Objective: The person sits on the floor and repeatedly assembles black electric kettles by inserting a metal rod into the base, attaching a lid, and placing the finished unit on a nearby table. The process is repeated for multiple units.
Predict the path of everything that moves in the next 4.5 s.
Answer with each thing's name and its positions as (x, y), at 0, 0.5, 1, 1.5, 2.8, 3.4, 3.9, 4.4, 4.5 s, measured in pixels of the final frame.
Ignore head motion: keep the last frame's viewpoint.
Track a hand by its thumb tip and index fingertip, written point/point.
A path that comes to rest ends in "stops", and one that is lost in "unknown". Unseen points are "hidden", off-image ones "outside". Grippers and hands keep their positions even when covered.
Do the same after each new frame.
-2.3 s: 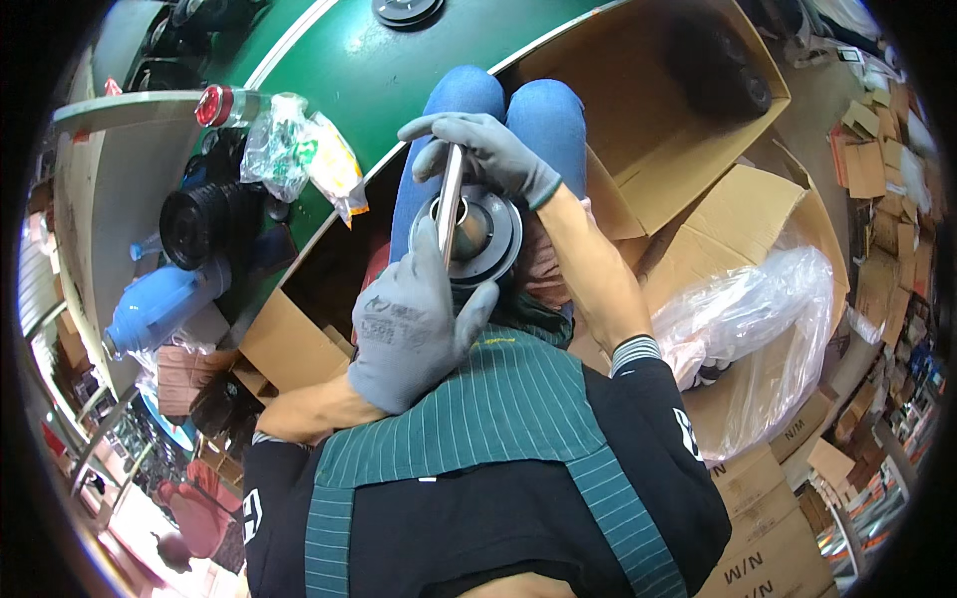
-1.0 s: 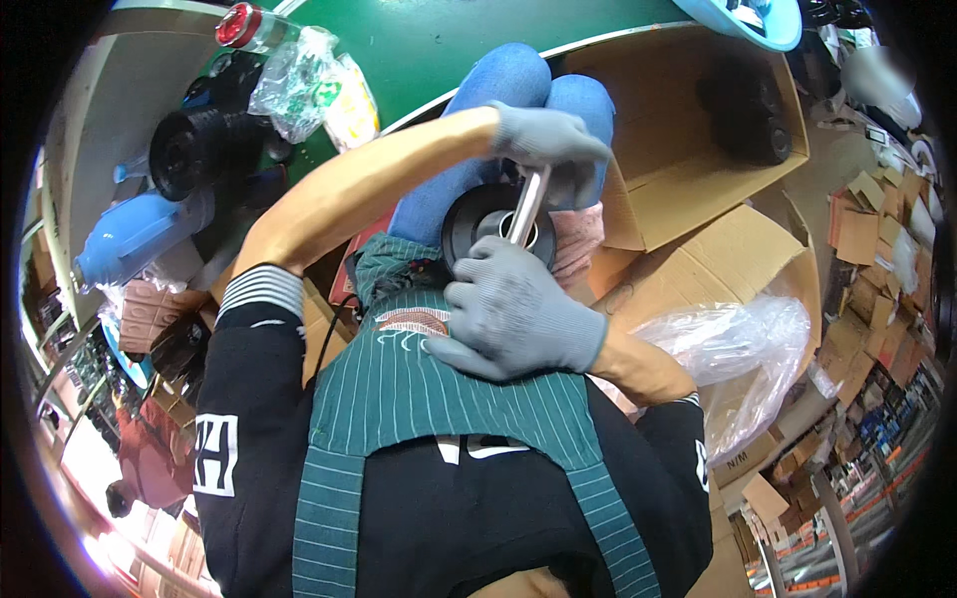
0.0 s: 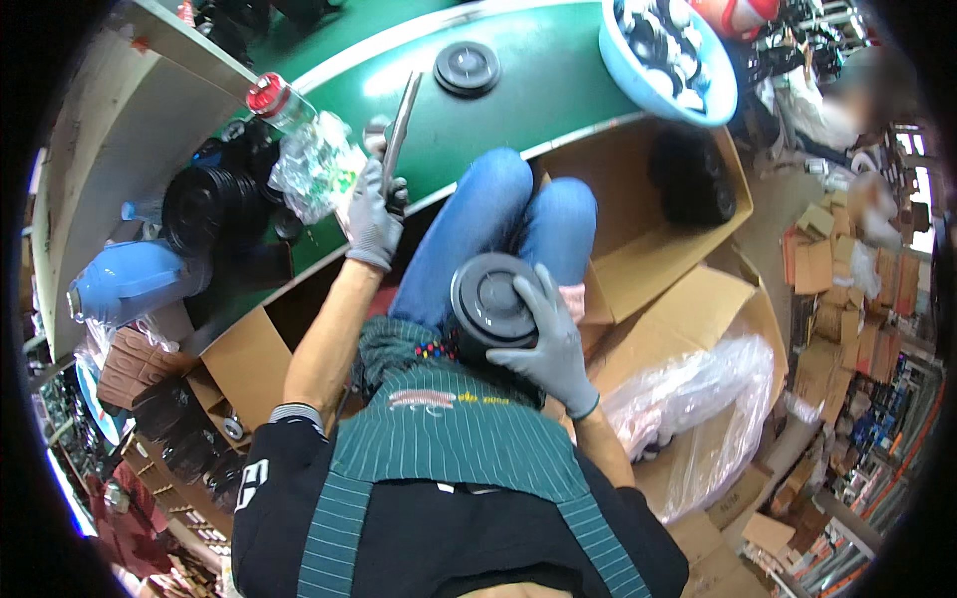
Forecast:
metal T-handle wrench: (398, 138) (363, 130) stops
black kettle body: (493, 311) (553, 172) outside outside stops
black kettle body: hidden outside outside outside (454, 223) (368, 218) (395, 204) (434, 253) (440, 248)
round black base lid: (467, 69) (467, 69) (467, 69) (467, 69) (467, 69) (460, 68) (473, 167) (526, 265) (542, 258)
left hand: (372, 165)/(381, 153) (426, 227)/(394, 167) outside outside (394, 254)/(419, 224) (347, 249)/(354, 231) (394, 237)/(406, 212) (407, 282)/(429, 259) (407, 268)/(426, 242)
right hand: (491, 356)/(521, 280) (648, 194)/(604, 169) (486, 120)/(474, 107) (497, 121)/(475, 113) (510, 196)/(509, 184) (440, 100)/(459, 44) (459, 256)/(455, 127) (494, 354)/(523, 231) (508, 343)/(541, 217)

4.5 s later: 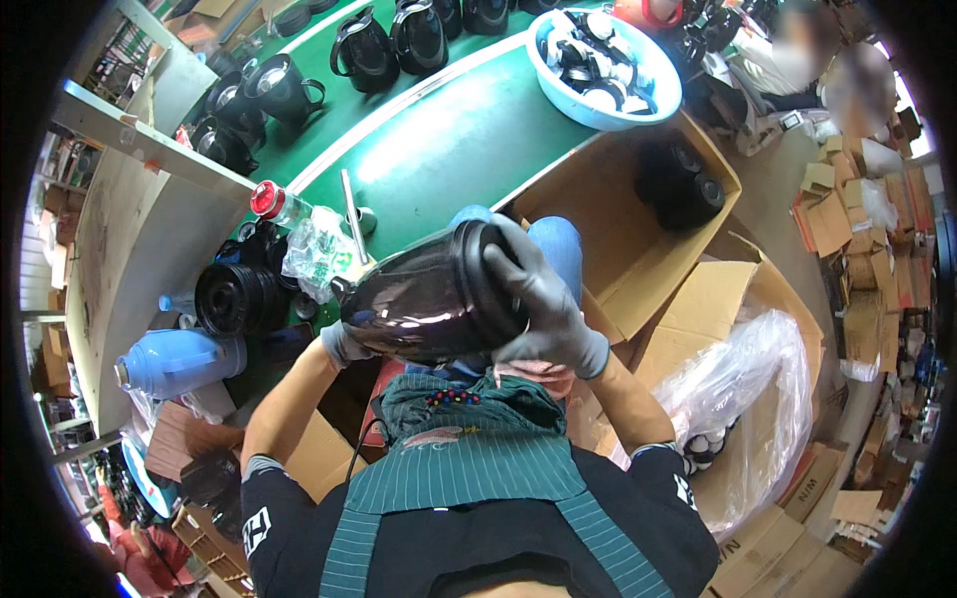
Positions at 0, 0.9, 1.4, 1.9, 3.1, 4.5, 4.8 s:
black kettle body: (422, 299) (430, 301) (445, 301) (452, 307) (522, 317) (477, 309) (489, 308)
round black base lid: (493, 287) (514, 285) (544, 278) (557, 288) hidden (563, 318) (534, 281)
left hand: (408, 325)/(424, 300) (374, 285)/(383, 271) (402, 301)/(394, 255) (406, 303)/(408, 260) (472, 330)/(485, 250) (391, 288)/(408, 260) (450, 316)/(457, 286)
right hand: (486, 369)/(481, 252) (515, 342)/(515, 231) (554, 255)/(525, 226) (568, 292)/(537, 234) (580, 277)/(532, 253) (576, 364)/(588, 261) (594, 339)/(579, 259)

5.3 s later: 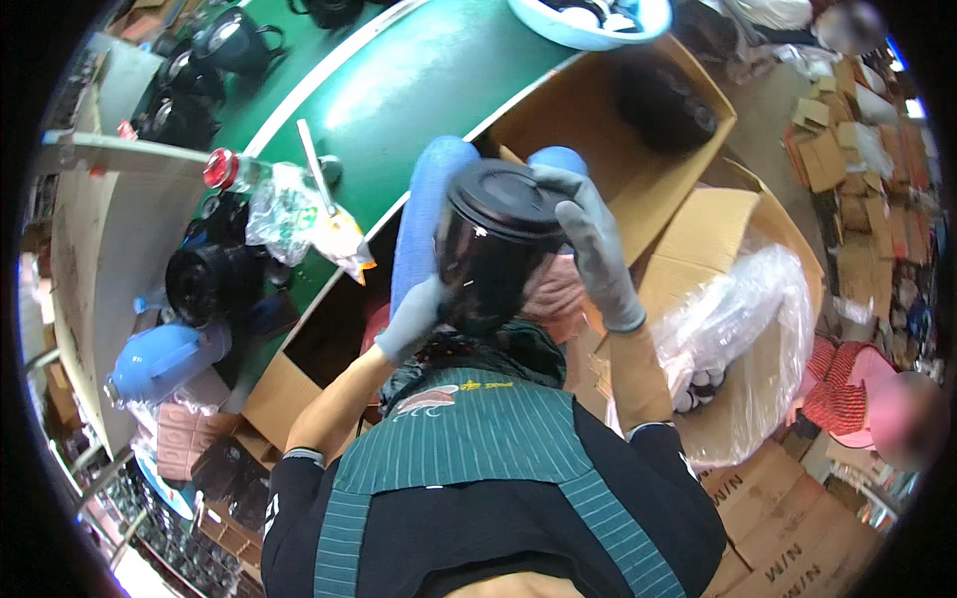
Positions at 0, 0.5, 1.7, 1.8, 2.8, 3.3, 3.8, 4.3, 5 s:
black kettle body: (490, 257) (505, 261) (470, 291) (470, 291) (467, 298) (450, 275) (461, 299) (489, 331) (459, 269)
round black base lid: (508, 199) (559, 234) (471, 246) (471, 246) (469, 255) (447, 259) (455, 277) (475, 303) (465, 204)
left hand: (460, 293)/(466, 276) (436, 275)/(428, 291) (339, 191)/(352, 166) (323, 191)/(338, 165) (427, 226)/(435, 182) (471, 320)/(409, 199) (471, 333)/(442, 208) (466, 376)/(479, 297) (414, 199)/(424, 167)
right hand: (556, 202)/(539, 177) (589, 231)/(571, 213) (669, 222)/(629, 169) (683, 224)/(649, 170) (474, 266)/(457, 217) (463, 304)/(449, 230) (464, 321)/(456, 265) (535, 248)/(494, 240) (515, 176)/(489, 158)

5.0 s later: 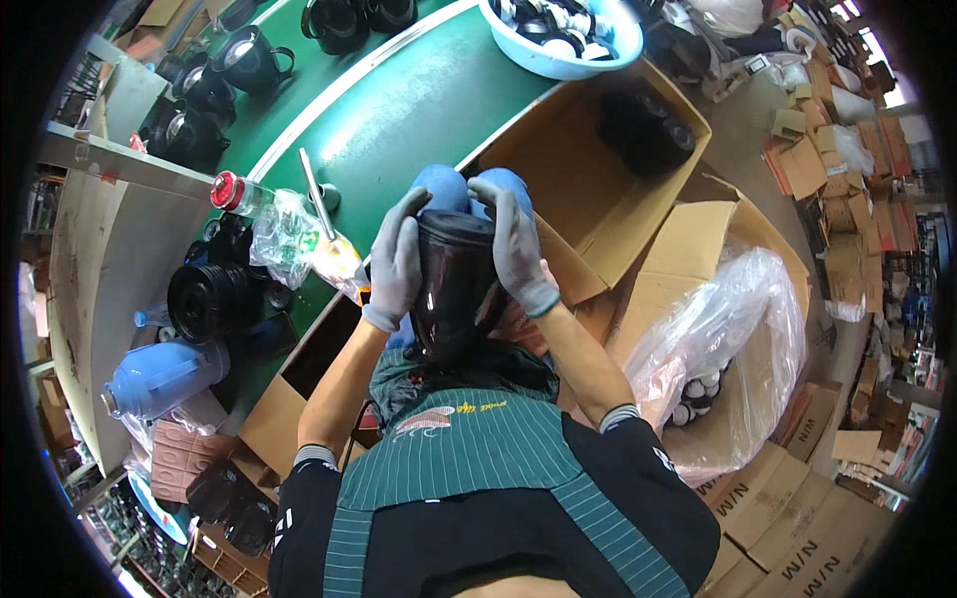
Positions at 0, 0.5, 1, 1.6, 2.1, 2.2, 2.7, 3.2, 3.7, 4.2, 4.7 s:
black kettle body: (453, 289) (452, 297) (470, 321) (288, 380) outside outside (295, 564) (298, 563) (288, 542) (277, 568) hidden
round black base lid: (456, 227) (468, 238) (527, 272) (459, 217) (441, 214) (438, 220) (411, 262) (427, 250) (437, 245) (424, 265) (450, 235)
left hand: (409, 221)/(418, 192) (422, 190)/(442, 164) (485, 351)/(477, 260) (297, 436)/(279, 435) outside outside (308, 572)/(325, 585) (306, 580)/(319, 581) (293, 568)/(319, 580) (266, 579)/outside (373, 276)/(374, 255)
right hand: (502, 196)/(478, 181) (500, 203)/(459, 202) (523, 279)/(514, 235) (426, 270)/(431, 195) (427, 252)/(456, 191) (424, 257)/(443, 198) (409, 301)/(392, 252) (430, 287)/(427, 236) (425, 291)/(431, 221) (418, 309)/(410, 251) (479, 197)/(434, 204)

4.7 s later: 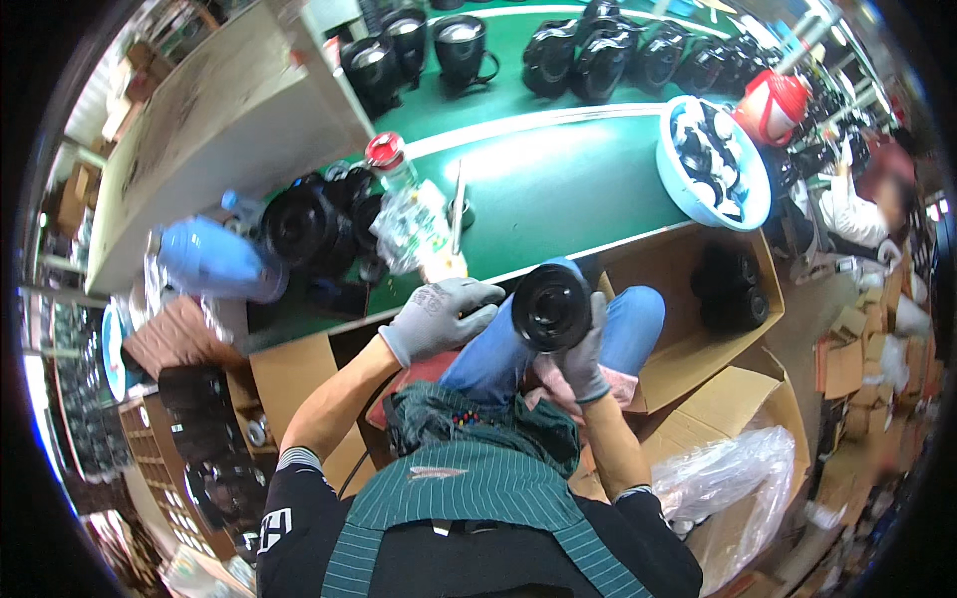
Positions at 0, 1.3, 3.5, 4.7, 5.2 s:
black kettle body: (462, 51) (462, 51) (510, 299) (537, 342) (540, 323)
round black base lid: (552, 308) hidden (635, 333) (612, 355) (640, 341)
left hand: (487, 310)/(495, 293) (543, 205)/(564, 182) (426, 236)/(471, 246) (499, 313)/(525, 292) (475, 273)/(497, 268)
right hand: (600, 293)/(559, 277) (580, 232)/(595, 210) (619, 374)/(648, 298) (623, 317)/(606, 297) (651, 340)/(641, 286)

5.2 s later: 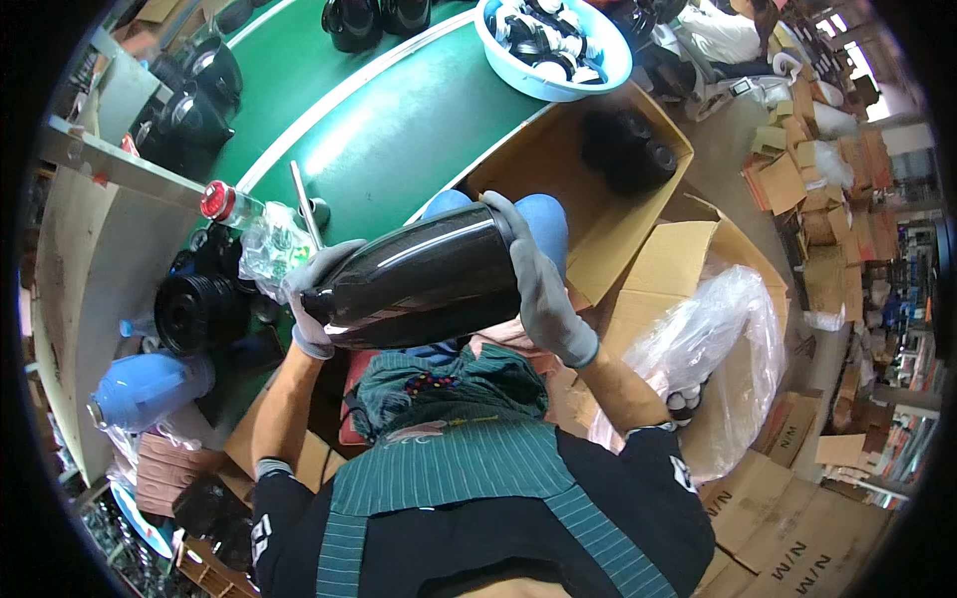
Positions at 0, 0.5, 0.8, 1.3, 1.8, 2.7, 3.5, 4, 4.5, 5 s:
metal T-handle wrench: (308, 208) (308, 208) (308, 208) (314, 196) (470, 274) (450, 308) (488, 305) (496, 344) (459, 318) (422, 290)
black kettle body: (419, 281) (443, 300) (516, 283) (468, 332) (458, 353) stops
round black base lid: (508, 257) (534, 286) (557, 225) (471, 299) (461, 323) stops
left hand: (330, 269)/(358, 248) (381, 293)/(387, 248) (447, 335)/(455, 289) (310, 215)/(298, 204) (439, 301)/(458, 257) (404, 228)/(420, 238) (547, 230)/(538, 274) (534, 196)/(545, 182) (477, 322)/(428, 325) (444, 330)/(398, 330)
right hand: (524, 249)/(498, 196) (537, 251)/(503, 233) (566, 226)/(534, 198) (511, 271)/(469, 227) (537, 217)/(495, 209) (508, 274)/(481, 306) (473, 414)/(500, 398) (548, 232)/(448, 268) (474, 202)/(395, 208) (523, 218)/(477, 205)

